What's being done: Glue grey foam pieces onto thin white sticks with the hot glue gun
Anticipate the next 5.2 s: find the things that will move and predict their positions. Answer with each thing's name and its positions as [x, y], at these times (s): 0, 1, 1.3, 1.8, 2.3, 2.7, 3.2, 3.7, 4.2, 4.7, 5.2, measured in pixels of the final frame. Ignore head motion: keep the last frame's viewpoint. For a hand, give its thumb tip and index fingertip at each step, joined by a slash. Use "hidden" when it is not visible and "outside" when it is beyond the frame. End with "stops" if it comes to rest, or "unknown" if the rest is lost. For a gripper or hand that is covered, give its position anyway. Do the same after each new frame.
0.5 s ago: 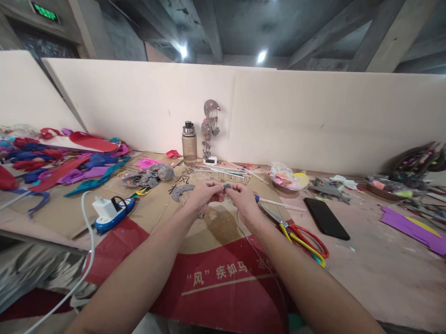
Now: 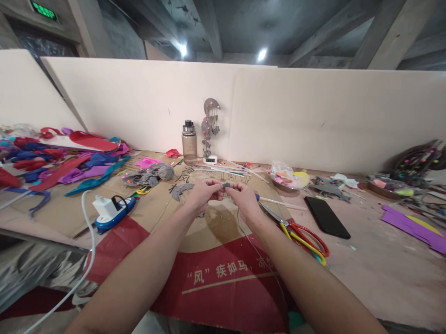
small grey foam piece on a thin string: [226, 186] [233, 186] [238, 184] [243, 183] [236, 189] [234, 189] [227, 182] [233, 184] [237, 187] [232, 185] [222, 178]
left hand: [227, 186]/[222, 188] [211, 181]/[208, 188] [236, 185]/[233, 187] [244, 186]/[240, 191] [236, 188]/[232, 192] [238, 190]/[234, 195] [228, 181]/[224, 185] [233, 186]/[231, 188] [237, 187]/[236, 190] [233, 186]/[231, 190] [225, 178]/[220, 182]
right hand: [225, 188]/[227, 190] [233, 188]/[238, 191] [240, 185]/[243, 189] [241, 186]/[243, 190] [236, 187]/[238, 181] [237, 189]/[235, 191] [228, 193]/[227, 206] [232, 188]/[233, 188] [239, 188]/[241, 190] [234, 187]/[235, 190] [234, 189]/[232, 193]

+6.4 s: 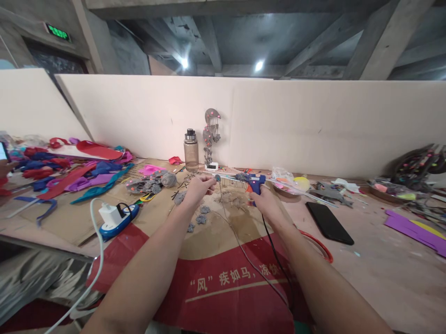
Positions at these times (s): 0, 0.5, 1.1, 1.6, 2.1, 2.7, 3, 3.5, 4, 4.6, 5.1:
small grey foam piece on a thin string: [217, 178] [217, 178] [218, 178] [218, 178] [218, 177] [220, 179] [218, 178] [223, 179] [229, 185] [233, 192] [235, 194]
blue hot glue gun: [252, 181] [243, 181] [241, 182] [242, 182] [242, 183] [242, 182] [242, 183] [243, 196] [243, 198] [244, 202] [244, 202]
left hand: [220, 179]/[216, 183] [219, 179]/[216, 184] [221, 178]/[216, 184] [221, 179]/[216, 185] [222, 179]/[217, 183] [223, 181]/[217, 185] [221, 179]/[216, 184] [225, 182]/[220, 186] [227, 188]/[227, 191] [229, 195]/[230, 197] [233, 192]/[232, 197]
right hand: [248, 193]/[249, 191] [238, 194]/[238, 189] [239, 193]/[238, 186] [239, 193]/[237, 185] [239, 194]/[236, 187] [240, 194]/[238, 187] [238, 194]/[237, 186] [242, 201]/[247, 207] [231, 192]/[234, 190] [237, 192]/[237, 189] [238, 194]/[236, 197]

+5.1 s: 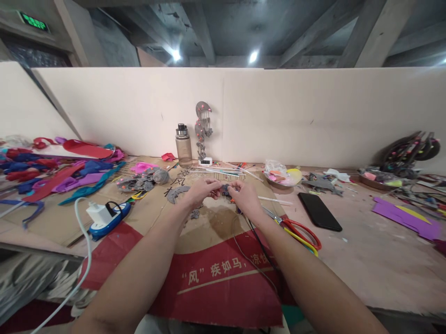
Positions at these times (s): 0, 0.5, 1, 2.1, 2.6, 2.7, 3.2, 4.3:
left hand: [224, 185]/[223, 191] [224, 190]/[223, 192] [222, 190]/[222, 191] [223, 195]/[226, 195] [220, 186]/[219, 188] [220, 184]/[218, 185] [223, 183]/[219, 186] [224, 183]/[221, 185]

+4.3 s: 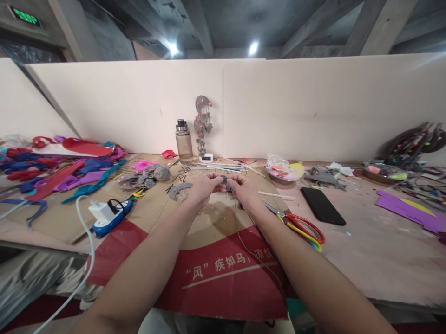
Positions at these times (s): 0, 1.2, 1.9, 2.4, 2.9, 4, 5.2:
small grey foam piece on a thin string: [224, 179] [211, 169] [209, 166] [206, 166] [208, 166] [208, 165] [226, 172]
blue hot glue gun: [233, 191] hidden [241, 180] [235, 166] [232, 169] [236, 166] [236, 191]
left hand: [226, 179]/[223, 181] [213, 169]/[211, 172] [210, 166]/[208, 168] [208, 165]/[207, 169] [209, 165]/[209, 169] [209, 165]/[208, 168] [226, 174]/[226, 176]
right hand: [227, 180]/[227, 183] [224, 185]/[219, 188] [239, 191]/[239, 190] [233, 182]/[234, 172] [232, 183]/[231, 175] [235, 182]/[234, 174] [230, 175]/[230, 177]

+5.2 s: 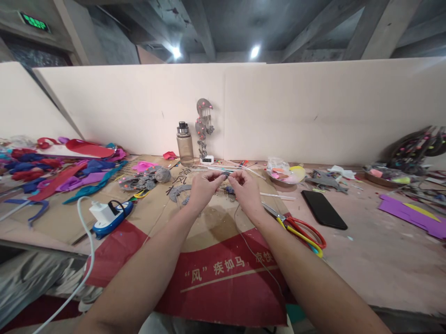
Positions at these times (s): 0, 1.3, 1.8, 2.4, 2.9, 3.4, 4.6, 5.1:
small grey foam piece on a thin string: [226, 174] [229, 184] [224, 182] [229, 185] [226, 186] [204, 162] [208, 167] [208, 168]
blue hot glue gun: [234, 192] [234, 192] [234, 192] [234, 192] [234, 192] [234, 192] [235, 171] [234, 172]
left hand: [226, 176]/[227, 178] [228, 184]/[228, 185] [223, 181]/[221, 184] [228, 184]/[228, 186] [225, 186]/[225, 187] [203, 163]/[202, 165] [207, 166]/[205, 170] [209, 167]/[208, 170]
right hand: [230, 177]/[231, 179] [230, 184]/[231, 187] [226, 184]/[228, 181] [235, 185]/[236, 189] [231, 183]/[230, 185] [239, 178]/[236, 186] [232, 184]/[232, 179] unknown

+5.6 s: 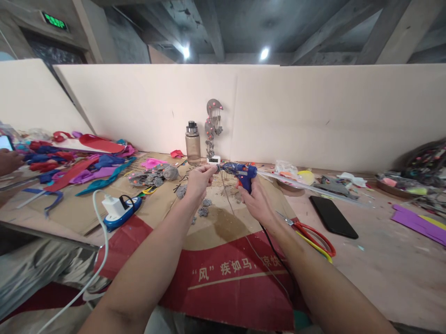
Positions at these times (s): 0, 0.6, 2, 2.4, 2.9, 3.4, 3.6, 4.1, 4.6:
small grey foam piece on a thin string: [217, 168] [223, 170] [234, 177] [236, 179] [237, 180] [234, 182] [232, 180] [237, 183] [223, 175]
blue hot glue gun: [244, 173] [245, 189] [243, 195] [243, 195] [243, 195] [243, 195] [243, 195] [243, 195] hidden
left hand: [220, 167]/[217, 171] [222, 170]/[221, 172] [234, 177]/[231, 181] [236, 179]/[234, 182] [238, 181]/[236, 182] [233, 182]/[232, 184] [231, 181]/[229, 183] [232, 178]/[234, 181] [225, 175]/[223, 178]
right hand: [240, 185]/[239, 179] [246, 194]/[249, 200] [236, 179]/[238, 184] [237, 179]/[242, 185] [239, 181]/[241, 184] [235, 183]/[235, 185] [234, 183]/[234, 183] [240, 184]/[242, 187] [234, 187]/[232, 190]

